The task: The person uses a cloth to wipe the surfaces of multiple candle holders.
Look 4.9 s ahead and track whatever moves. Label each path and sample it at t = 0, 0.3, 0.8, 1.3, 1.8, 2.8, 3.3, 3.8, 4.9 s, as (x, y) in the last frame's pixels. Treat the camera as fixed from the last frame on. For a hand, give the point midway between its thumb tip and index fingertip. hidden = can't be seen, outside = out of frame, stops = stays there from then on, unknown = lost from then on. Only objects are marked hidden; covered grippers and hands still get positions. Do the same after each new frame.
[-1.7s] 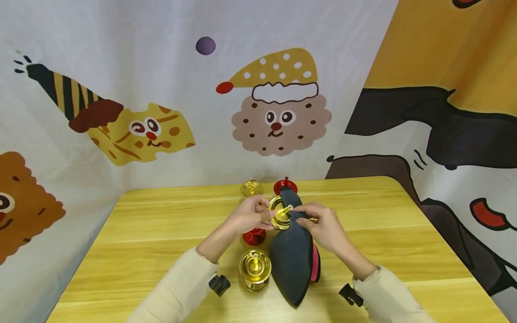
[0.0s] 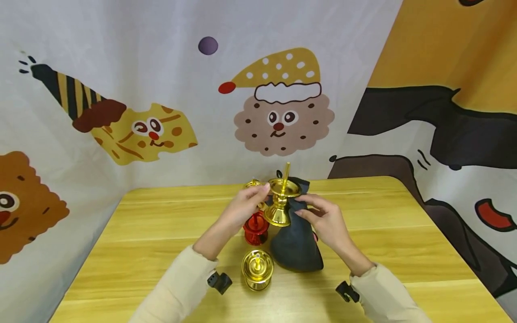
gold candle holder: (280, 201) (284, 200) (284, 204) (285, 203) (279, 205) (283, 207) (281, 207) (282, 209) (233, 183)
dark gray cloth: (297, 231) (298, 236) (298, 243) (297, 243) (297, 247) (299, 244) (300, 244) (305, 240) (322, 227)
left hand: (275, 191) (282, 207) (284, 211) (285, 210) (284, 214) (280, 211) (281, 212) (278, 211) (221, 176)
right hand: (298, 206) (302, 203) (299, 209) (299, 210) (292, 213) (298, 213) (296, 214) (297, 214) (329, 205)

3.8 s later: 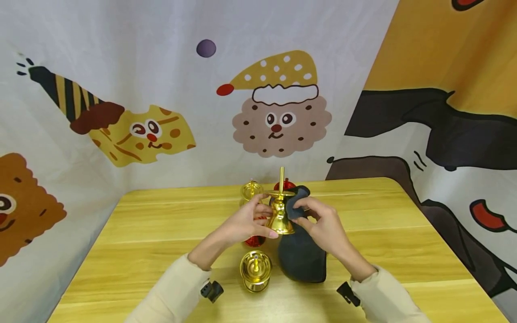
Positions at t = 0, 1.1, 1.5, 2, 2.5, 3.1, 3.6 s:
gold candle holder: (279, 210) (232, 185) (220, 198) (219, 203) (221, 198) stops
dark gray cloth: (302, 240) (319, 227) (324, 236) (324, 239) (325, 239) (327, 227) (316, 208)
left hand: (276, 212) (219, 178) (211, 194) (210, 199) stops
right hand: (295, 215) (327, 206) (334, 215) (333, 219) (335, 218) (339, 204) (337, 188)

